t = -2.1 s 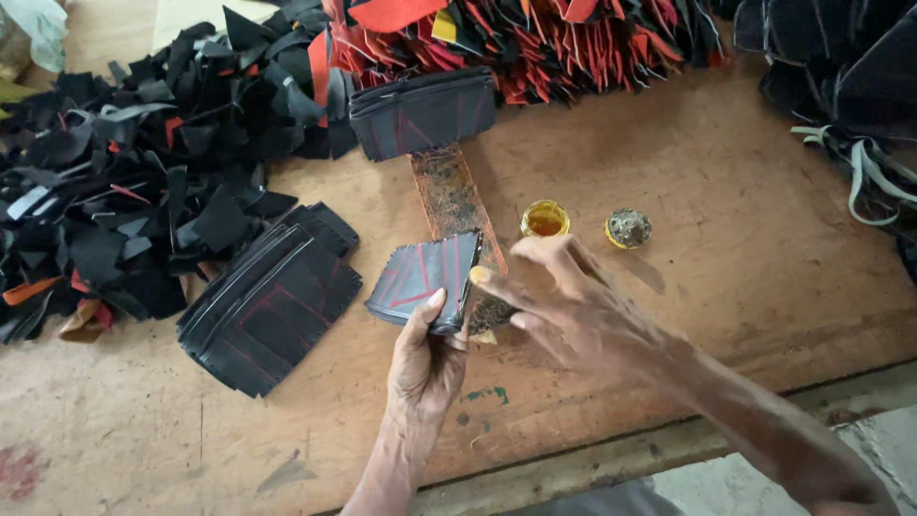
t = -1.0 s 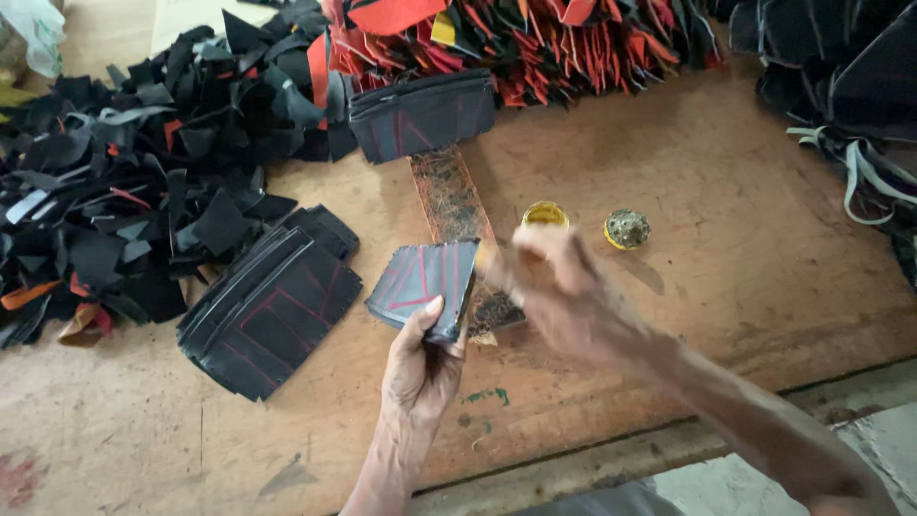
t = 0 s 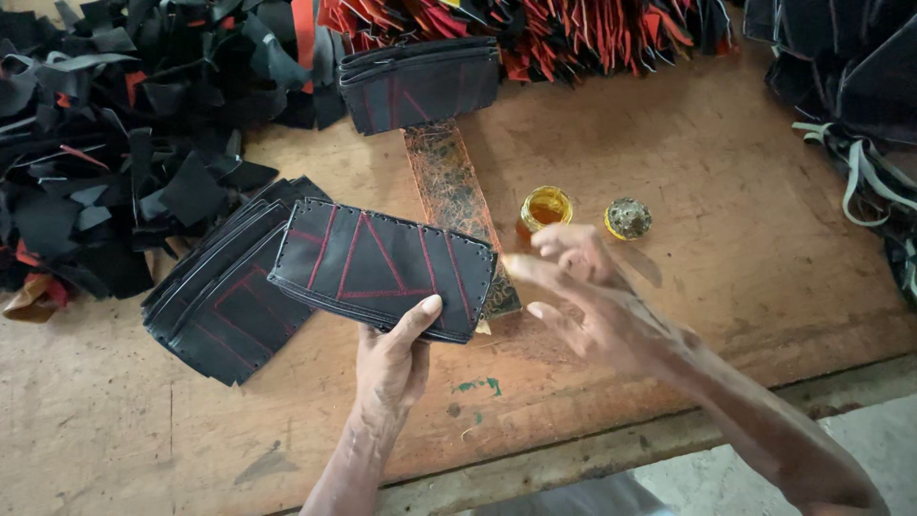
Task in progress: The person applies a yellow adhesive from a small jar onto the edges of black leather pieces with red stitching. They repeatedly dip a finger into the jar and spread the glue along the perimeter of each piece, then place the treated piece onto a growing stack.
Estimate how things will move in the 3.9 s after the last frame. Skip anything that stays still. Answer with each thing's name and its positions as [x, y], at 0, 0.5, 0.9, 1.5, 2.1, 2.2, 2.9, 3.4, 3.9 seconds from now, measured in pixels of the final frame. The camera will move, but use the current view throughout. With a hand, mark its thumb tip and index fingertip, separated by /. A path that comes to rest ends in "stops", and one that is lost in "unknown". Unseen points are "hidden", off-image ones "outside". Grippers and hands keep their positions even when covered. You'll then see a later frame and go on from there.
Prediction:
black leather wallet piece with red stitching: [384, 268] [381, 269] [381, 273] [378, 274] [380, 276] [381, 278] [338, 316] [317, 375] [297, 366]
left hand: [433, 305]/[399, 266] [430, 304]/[394, 264] [422, 301]/[397, 267] [416, 298]/[390, 266] [412, 293]/[395, 266] [411, 294]/[396, 266] [380, 329]/[390, 290] [334, 313]/[352, 313] [326, 310]/[331, 326]
right hand: [533, 312]/[509, 277] [524, 323]/[482, 292] [521, 342]/[478, 327] [512, 342]/[470, 326] [511, 344]/[469, 325] [507, 348]/[465, 330] [576, 252]/[564, 216] [525, 375]/[511, 312] [491, 417]/[451, 337]

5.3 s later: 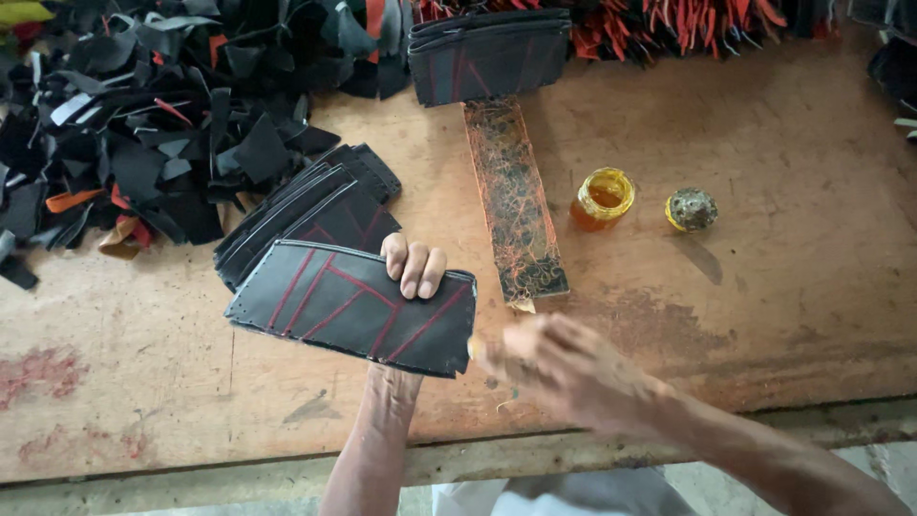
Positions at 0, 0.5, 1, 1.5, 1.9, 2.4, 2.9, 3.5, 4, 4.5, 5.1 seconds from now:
black leather wallet piece with red stitching: [354, 307] [354, 301] [349, 303] [357, 298] [356, 297] [357, 299] [348, 302] [324, 308] [319, 319] [482, 123] [500, 64]
left hand: [385, 258]/[392, 273] [384, 254]/[393, 270] [376, 252]/[386, 268] [390, 252]/[395, 267] [387, 252]/[394, 266] [383, 253]/[393, 268] [376, 255]/[384, 270] [343, 262]/[350, 278] [335, 276]/[345, 293] [419, 122]/[429, 95] [470, 55]/[485, 26]
right hand: [516, 366]/[477, 343] [521, 360]/[493, 320] [501, 373]/[484, 354] [614, 254]/[610, 216] [620, 243]/[623, 198] [519, 398]/[482, 292] [513, 414]/[472, 345] [502, 411]/[469, 395] [513, 395]/[481, 370] [533, 365]/[508, 337] [544, 357]/[522, 328]

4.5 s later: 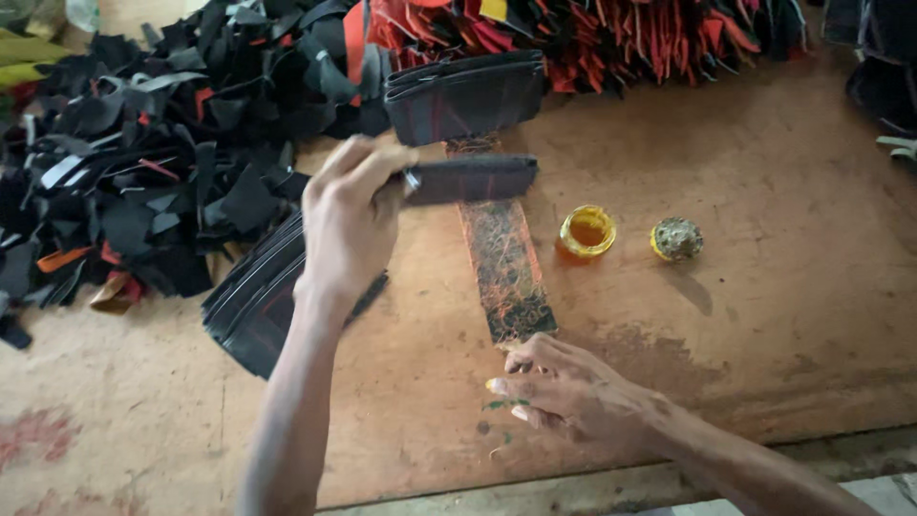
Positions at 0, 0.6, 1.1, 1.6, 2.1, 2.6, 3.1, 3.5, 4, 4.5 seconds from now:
black leather wallet piece with red stitching: [456, 181] [476, 113] [474, 111] [477, 110] [479, 119] stops
black leather wallet piece with red stitching: [315, 312] [315, 312] [315, 312] [315, 312] [315, 312] [348, 316] [379, 331] [405, 375] [479, 345] [484, 360]
fanned stack of black leather wallet pieces: [281, 294] [281, 294] [281, 294] [281, 294] [281, 294] [329, 298] [349, 310] [343, 316] stops
left hand: [394, 183]/[401, 159] [446, 109]/[457, 83] [451, 112]/[456, 84] [398, 86]/[401, 58] [366, 253]/[304, 189] [385, 263]/[318, 219] [411, 340]/[370, 276] [424, 331]/[398, 303] [471, 300]/[452, 254] [502, 346]/[472, 314]
right hand: [524, 412]/[495, 387] [535, 402]/[510, 375] [532, 401]/[509, 375] [537, 400]/[509, 371] [531, 395]/[507, 371] [538, 388]/[517, 360] [539, 383]/[517, 355] [529, 354]/[528, 288] [530, 322]/[563, 240] [535, 342]/[562, 271]

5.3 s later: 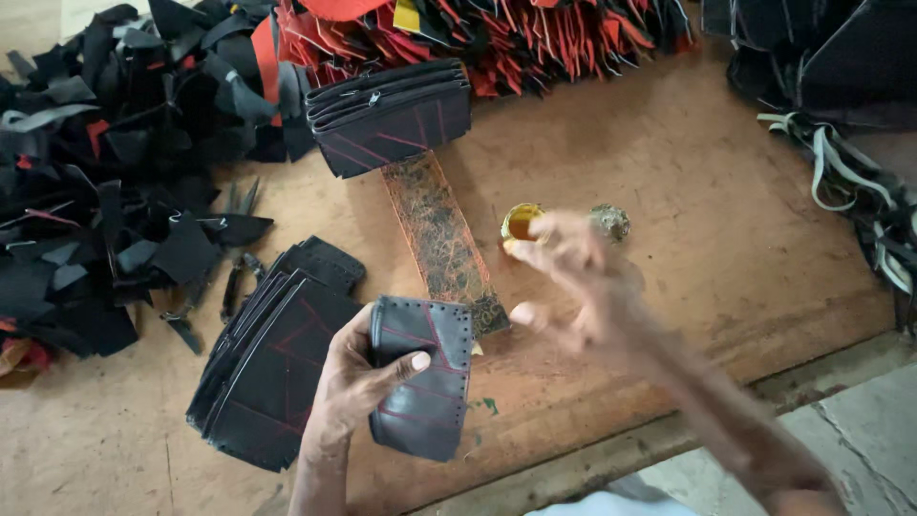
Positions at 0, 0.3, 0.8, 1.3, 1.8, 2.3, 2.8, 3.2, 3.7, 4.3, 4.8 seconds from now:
black leather wallet piece with red stitching: [421, 377] [423, 378] [409, 382] [418, 366] [436, 366] [435, 379] [416, 357] [413, 327] [395, 312] [395, 313] [427, 338]
left hand: [429, 359]/[418, 324] [428, 359]/[416, 328] [414, 368]/[403, 334] [418, 337]/[404, 304] [445, 331]/[434, 298] [447, 335]/[437, 301] [416, 332]/[421, 310] [418, 326]/[417, 309] [426, 320]/[425, 312] [419, 322]/[420, 306] [409, 319]/[393, 276]
right hand: [516, 321]/[514, 256] [550, 285]/[532, 241] [563, 273]/[547, 239] [537, 300]/[528, 230] [503, 378]/[481, 292] [511, 337]/[479, 302] [482, 370]/[483, 272] [461, 405]/[460, 278] [535, 373]/[476, 282] [520, 403]/[453, 293] [572, 276]/[549, 221]

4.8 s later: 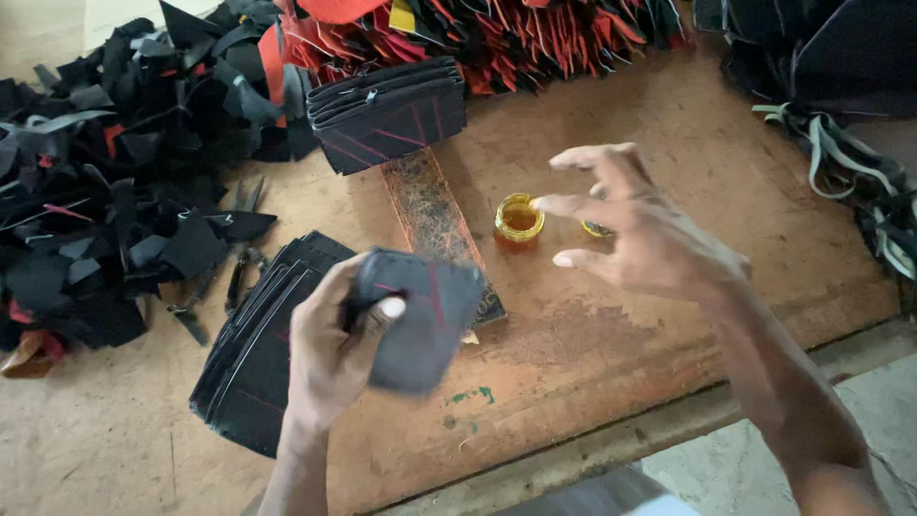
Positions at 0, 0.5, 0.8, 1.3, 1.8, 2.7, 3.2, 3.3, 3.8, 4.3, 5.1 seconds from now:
black leather wallet piece with red stitching: [413, 320] [422, 365] [417, 362] [414, 374] [413, 375] [388, 361] [389, 361] [389, 360] [395, 375] [390, 389] [394, 387]
left hand: [402, 309]/[386, 269] [439, 331]/[436, 306] [432, 327]/[434, 302] [416, 357]/[441, 321] [416, 361]/[440, 325] [394, 340]/[414, 307] [393, 339]/[412, 304] [392, 340]/[413, 304] [410, 358]/[428, 319] [429, 371]/[441, 336] [431, 365]/[440, 327]
right hand: [562, 267]/[537, 214] [539, 258]/[512, 224] [547, 267]/[519, 226] [500, 406]/[466, 294] [477, 398]/[436, 313] [473, 360]/[438, 333] [464, 416]/[433, 414] [463, 393]/[438, 392] [469, 340]/[453, 297] [512, 318]/[460, 312] [502, 304]/[457, 315]

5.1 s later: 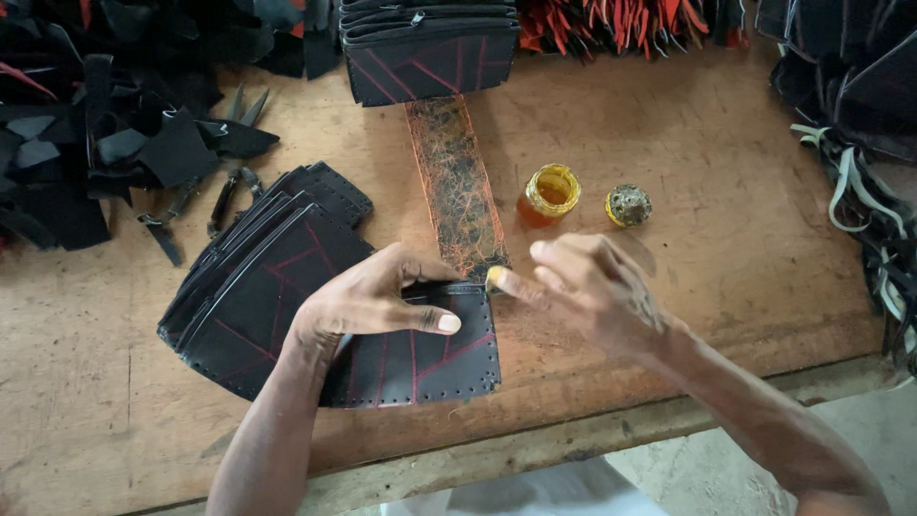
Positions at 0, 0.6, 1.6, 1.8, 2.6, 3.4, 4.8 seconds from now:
black leather wallet piece with red stitching: [410, 345] [405, 341] [438, 304] [434, 279] [421, 258] [414, 259] [407, 259]
left hand: [460, 330]/[465, 289] [452, 326]/[464, 284] [438, 312]/[438, 267] [453, 322]/[488, 280] [459, 316]/[490, 274] [453, 315]/[479, 270] [450, 315]/[475, 261]
right hand: [531, 276]/[491, 280] [522, 341]/[489, 334] [630, 306]/[645, 252] [597, 309]/[604, 244] [557, 298]/[537, 249] [549, 328]/[514, 304] [532, 335]/[493, 315]

